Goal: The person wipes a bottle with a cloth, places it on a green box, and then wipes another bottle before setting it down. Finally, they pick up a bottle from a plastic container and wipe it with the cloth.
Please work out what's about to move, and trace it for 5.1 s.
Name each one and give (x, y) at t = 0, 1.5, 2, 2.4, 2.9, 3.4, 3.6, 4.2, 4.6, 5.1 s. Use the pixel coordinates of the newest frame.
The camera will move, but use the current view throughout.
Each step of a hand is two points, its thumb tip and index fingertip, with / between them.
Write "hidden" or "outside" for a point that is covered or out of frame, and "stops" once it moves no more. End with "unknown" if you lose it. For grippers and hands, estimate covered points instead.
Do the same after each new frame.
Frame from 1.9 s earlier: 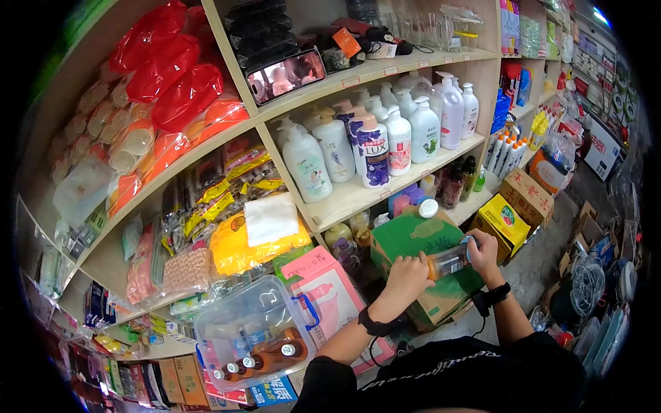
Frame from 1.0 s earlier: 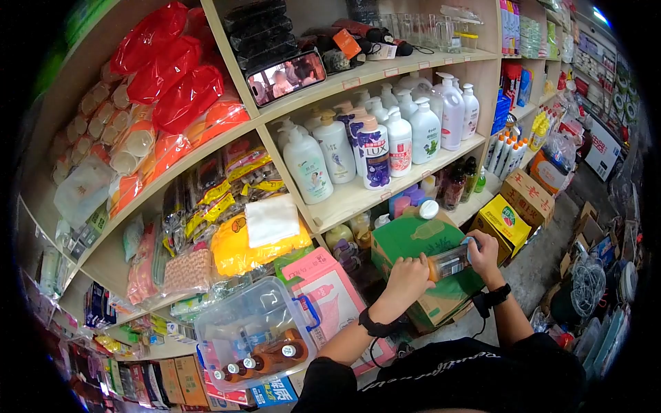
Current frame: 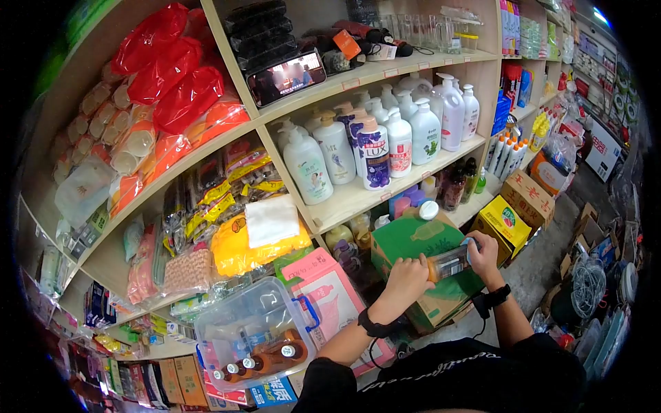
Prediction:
small blue-gray cloth: (469, 243) (469, 243) (468, 244) (469, 245) (469, 245) (469, 245) (470, 245) (442, 259) (442, 258) (465, 250)
right hand: (468, 239)/(467, 238) (469, 239)/(467, 238) (469, 239)/(466, 239) (469, 239)/(467, 239) (469, 241)/(468, 240) (470, 240)/(467, 240) (470, 240)/(467, 240) (441, 254)/(443, 253) (440, 252)/(444, 253) (466, 235)/(464, 238)

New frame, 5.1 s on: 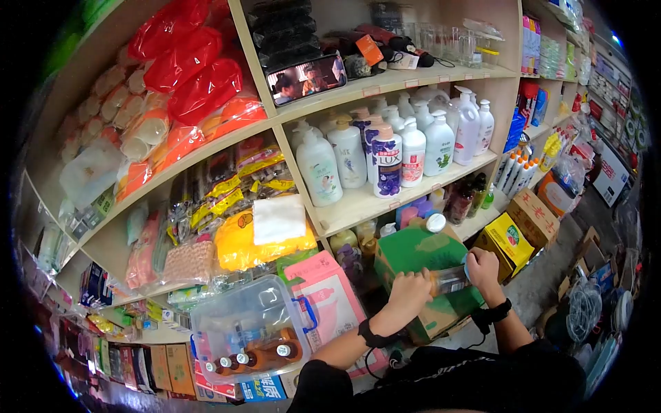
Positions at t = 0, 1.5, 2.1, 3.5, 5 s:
small blue-gray cloth: (468, 265) (470, 271) (464, 279) (458, 278) (459, 276)
left hand: (428, 299)/(422, 269) (439, 302)/(428, 275) (442, 298)/(434, 268) (447, 292)/(433, 266) (447, 292)/(433, 266)

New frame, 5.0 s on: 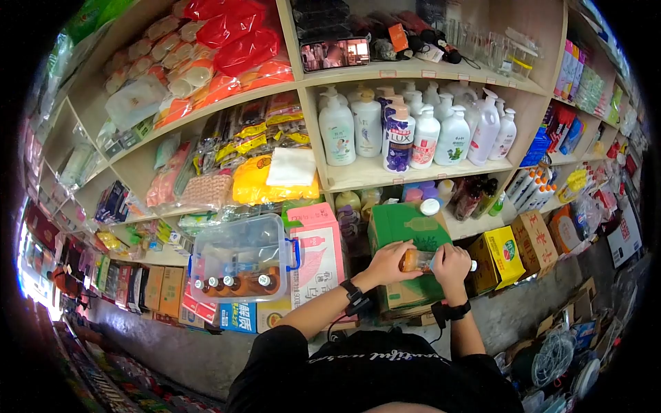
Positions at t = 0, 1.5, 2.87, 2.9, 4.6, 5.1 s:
small blue-gray cloth: (434, 261) (430, 262) (418, 256) stops
right hand: (442, 244)/(444, 252) (437, 246)/(439, 251) (419, 244)/(421, 247) stops

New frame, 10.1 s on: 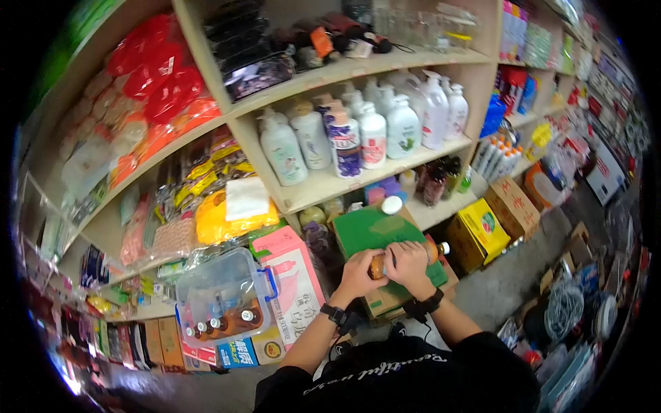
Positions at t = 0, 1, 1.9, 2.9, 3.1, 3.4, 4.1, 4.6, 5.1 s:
small blue-gray cloth: (389, 259) (389, 259) (390, 259) (390, 258) (389, 258) (389, 258) (389, 259) (397, 254) (431, 236)
right hand: (388, 249)/(391, 250) (388, 249)/(393, 250) (389, 248)/(393, 250) (388, 249)/(393, 251) (388, 249)/(394, 250) (389, 249)/(394, 251) (389, 250)/(393, 251) (391, 243)/(395, 242) (424, 219)/(428, 217)

